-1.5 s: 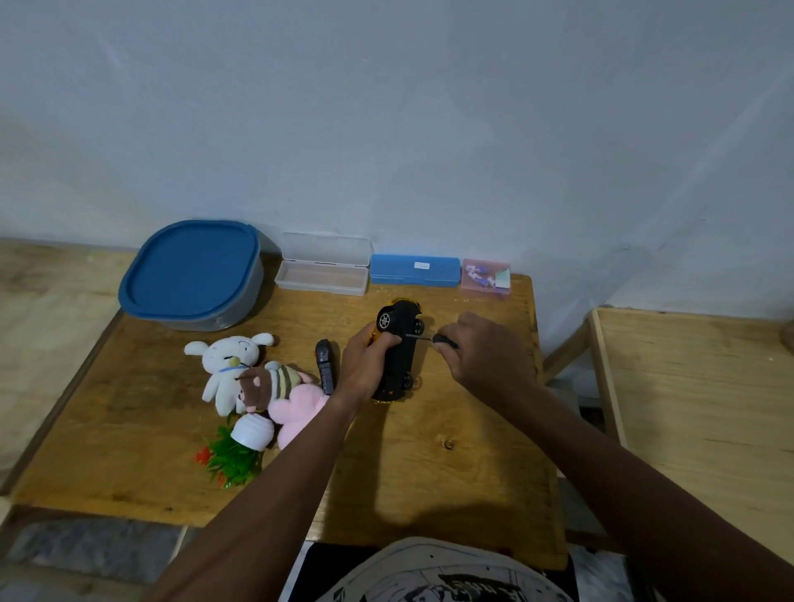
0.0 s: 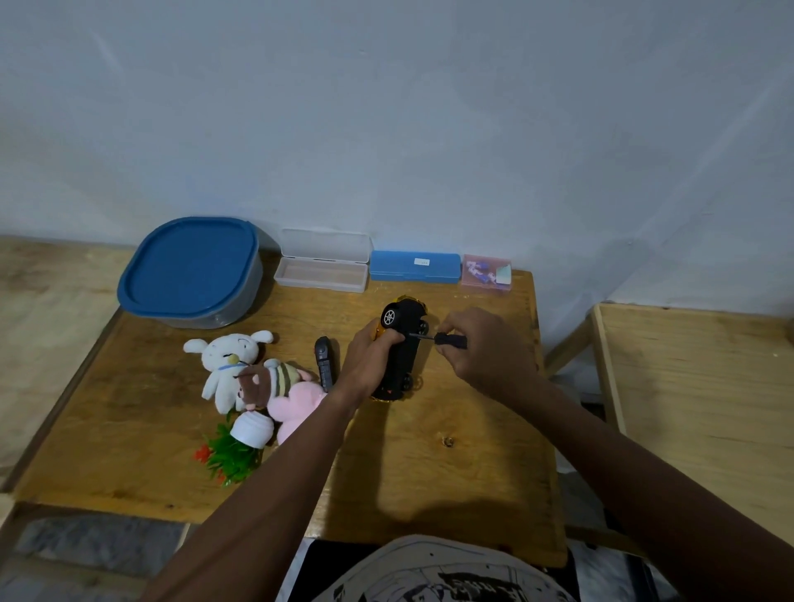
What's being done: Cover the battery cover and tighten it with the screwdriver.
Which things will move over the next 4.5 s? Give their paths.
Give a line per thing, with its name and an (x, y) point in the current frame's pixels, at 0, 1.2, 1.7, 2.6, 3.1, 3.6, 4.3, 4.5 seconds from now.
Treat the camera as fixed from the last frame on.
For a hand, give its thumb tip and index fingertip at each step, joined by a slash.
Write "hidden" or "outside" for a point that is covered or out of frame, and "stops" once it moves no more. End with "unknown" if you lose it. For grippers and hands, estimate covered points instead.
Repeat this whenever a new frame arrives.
left hand: (399, 332)/(404, 328) (405, 335)/(411, 330) (406, 336)/(411, 333) (405, 340)/(411, 341) (405, 340)/(411, 337) (405, 336)/(411, 333) (397, 322)/(408, 327) (391, 325)/(420, 332)
right hand: (436, 344)/(440, 333) (437, 329)/(445, 346) (442, 343)/(441, 333) (440, 347)/(439, 336) (433, 343)/(451, 362) (437, 345)/(445, 337) (440, 331)/(445, 334) (432, 348)/(438, 346)

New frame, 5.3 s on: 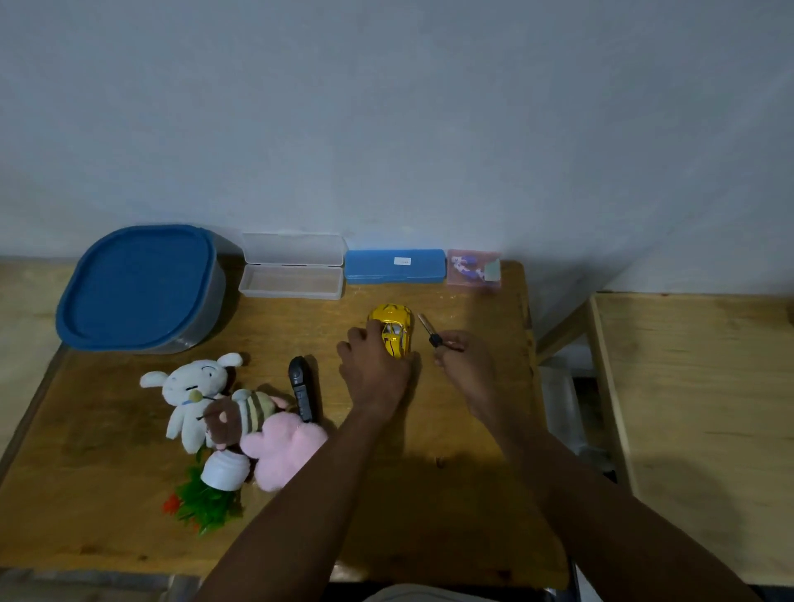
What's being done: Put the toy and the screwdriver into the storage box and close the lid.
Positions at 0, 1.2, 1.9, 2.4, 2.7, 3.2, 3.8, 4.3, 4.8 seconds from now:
black-handled screwdriver: (433, 336) (297, 279) hidden hidden hidden hidden hidden hidden hidden
clear hinged plastic case: (293, 272) (293, 269) (295, 272) (305, 265) (308, 265) (302, 262) stops
left hand: (416, 353)/(376, 322) (256, 290)/(253, 233) (262, 284)/(265, 285) (268, 272)/(270, 272) (269, 272)/(272, 273) (249, 293)/(256, 283) (138, 397)/(137, 373) (64, 335)/(57, 314) (54, 322)/(51, 324)
right hand: (436, 349)/(433, 337) (325, 247)/(332, 242) (327, 283)/(329, 277) (336, 278)/(338, 278) (339, 285)/(338, 272) (293, 307)/(305, 287) (208, 395)/(230, 367) (154, 337)/(172, 334) (176, 314)/(185, 299)

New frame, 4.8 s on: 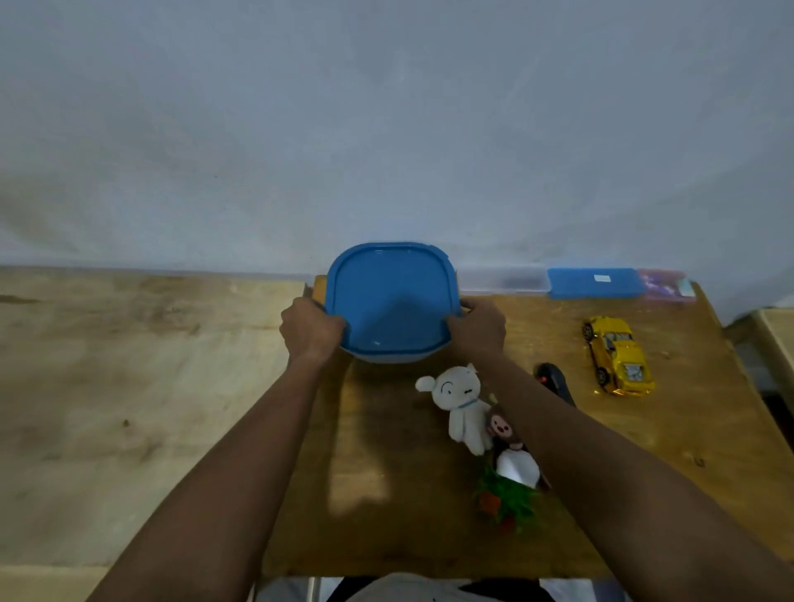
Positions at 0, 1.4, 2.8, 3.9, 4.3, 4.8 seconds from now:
blue storage box lid: (392, 299) (388, 294) (364, 477) (372, 468) stops
white dog plush: (462, 403) (462, 403) (462, 403) (460, 394) (467, 382) (395, 293)
black utility knife: (553, 384) (553, 384) (553, 384) (555, 382) (564, 362) (479, 272)
left hand: (337, 329)/(332, 331) (335, 295)/(325, 308) (312, 513)/(294, 504) (493, 405)/(448, 367) (503, 402)/(475, 362) (425, 313)/(397, 266)
right hand: (452, 322)/(449, 309) (445, 303)/(458, 303) (426, 526)/(440, 534) (565, 390)/(578, 364) (546, 388)/(553, 384) (489, 282)/(495, 281)

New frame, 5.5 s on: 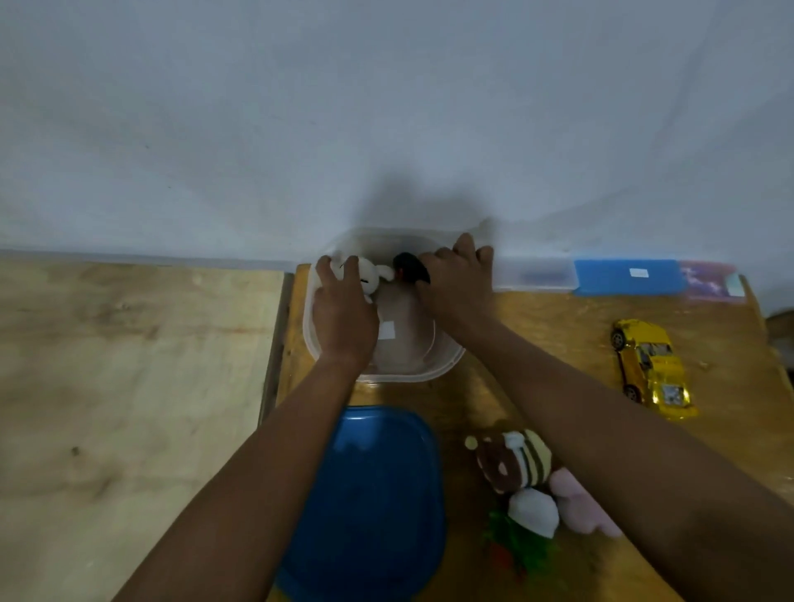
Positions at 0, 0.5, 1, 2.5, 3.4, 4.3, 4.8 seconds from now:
blue storage box lid: (368, 506) (368, 506) (368, 506) (368, 506) (368, 506) (365, 499) (391, 339)
black utility knife: (412, 269) (427, 281) (427, 281) (427, 281) (427, 281) (427, 281) hidden
small artificial plant in white pot: (525, 530) (525, 530) (527, 527) (373, 308) (361, 339) (361, 339) hidden
bee plush and pink flower plush: (547, 479) (547, 479) (535, 469) (422, 272) (413, 318) (413, 318) hidden
left hand: (368, 303)/(353, 264) (479, 426)/(461, 396) (562, 552)/(518, 529) (393, 323)/(373, 297) (356, 378)/(332, 347) (295, 522)/(252, 499) (312, 341)/(293, 323)
right hand: (428, 275)/(431, 275) (539, 401)/(534, 370) (537, 486)/(539, 428) (412, 259)/(440, 248) (445, 355)/(447, 337) (449, 493)/(454, 467) (475, 334)/(481, 311)

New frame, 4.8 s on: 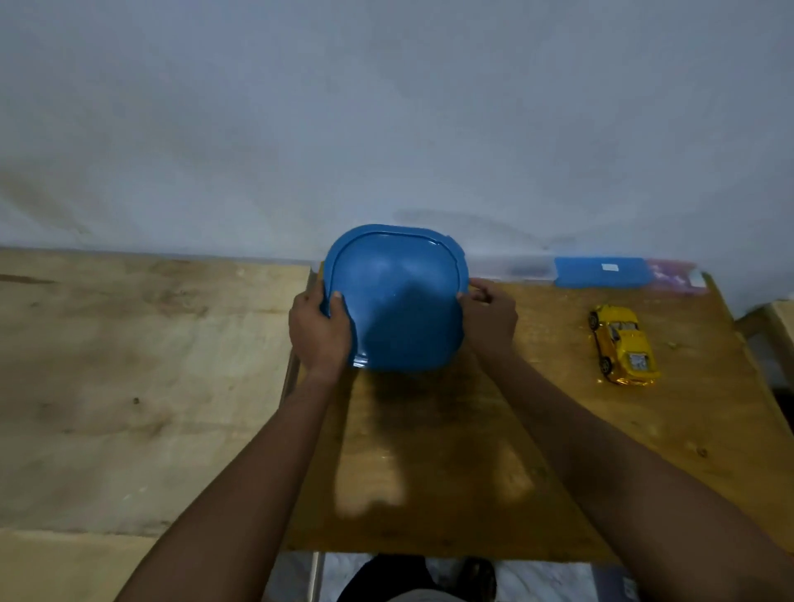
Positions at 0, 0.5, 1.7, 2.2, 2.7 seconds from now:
blue storage box lid: (396, 298) (399, 281) stops
left hand: (334, 293)/(320, 284) (338, 266)/(335, 262) (342, 249)/(339, 260) (348, 234)/(341, 254) (337, 266)/(337, 297)
right hand: (463, 295)/(468, 279) (464, 270)/(466, 261) (458, 252)/(450, 262) (448, 246)/(443, 256) (459, 269)/(448, 275)

